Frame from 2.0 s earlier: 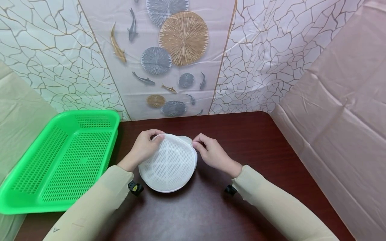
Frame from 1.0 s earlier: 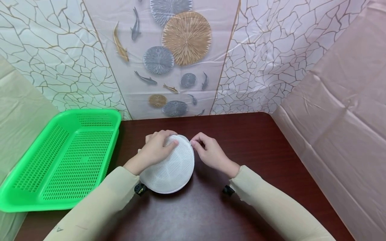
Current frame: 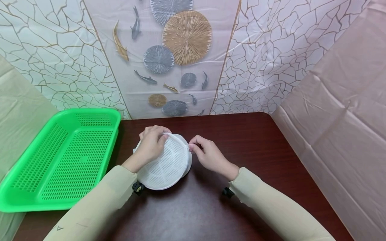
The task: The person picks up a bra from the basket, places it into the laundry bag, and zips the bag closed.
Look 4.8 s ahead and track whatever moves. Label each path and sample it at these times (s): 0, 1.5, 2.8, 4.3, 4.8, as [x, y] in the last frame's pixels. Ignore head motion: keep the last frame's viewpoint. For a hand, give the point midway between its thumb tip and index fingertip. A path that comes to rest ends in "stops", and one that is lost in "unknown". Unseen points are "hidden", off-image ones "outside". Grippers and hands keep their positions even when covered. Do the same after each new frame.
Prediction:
round white mesh laundry bag: [163, 162] [162, 163] [161, 157] [180, 157] [176, 166]
left hand: [173, 135] [181, 138] [169, 131] [171, 141] [184, 139]
right hand: [193, 146] [193, 148] [194, 151] [202, 131] [192, 137]

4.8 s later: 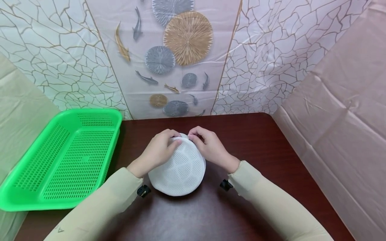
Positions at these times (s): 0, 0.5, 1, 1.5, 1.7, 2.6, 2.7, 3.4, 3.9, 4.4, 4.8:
round white mesh laundry bag: [177, 166] [176, 166] [176, 166] [176, 166] [176, 166] [173, 165] [173, 165] [171, 165] stops
left hand: [185, 139] [183, 139] [183, 140] [182, 140] [182, 140] [187, 138] [187, 139] [183, 139] [181, 138] [178, 137] [177, 137]

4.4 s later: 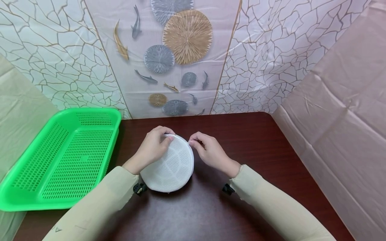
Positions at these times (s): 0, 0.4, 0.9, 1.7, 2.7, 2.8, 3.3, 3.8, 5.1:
left hand: [177, 136] [176, 136] [186, 143] [185, 144] [182, 140] stops

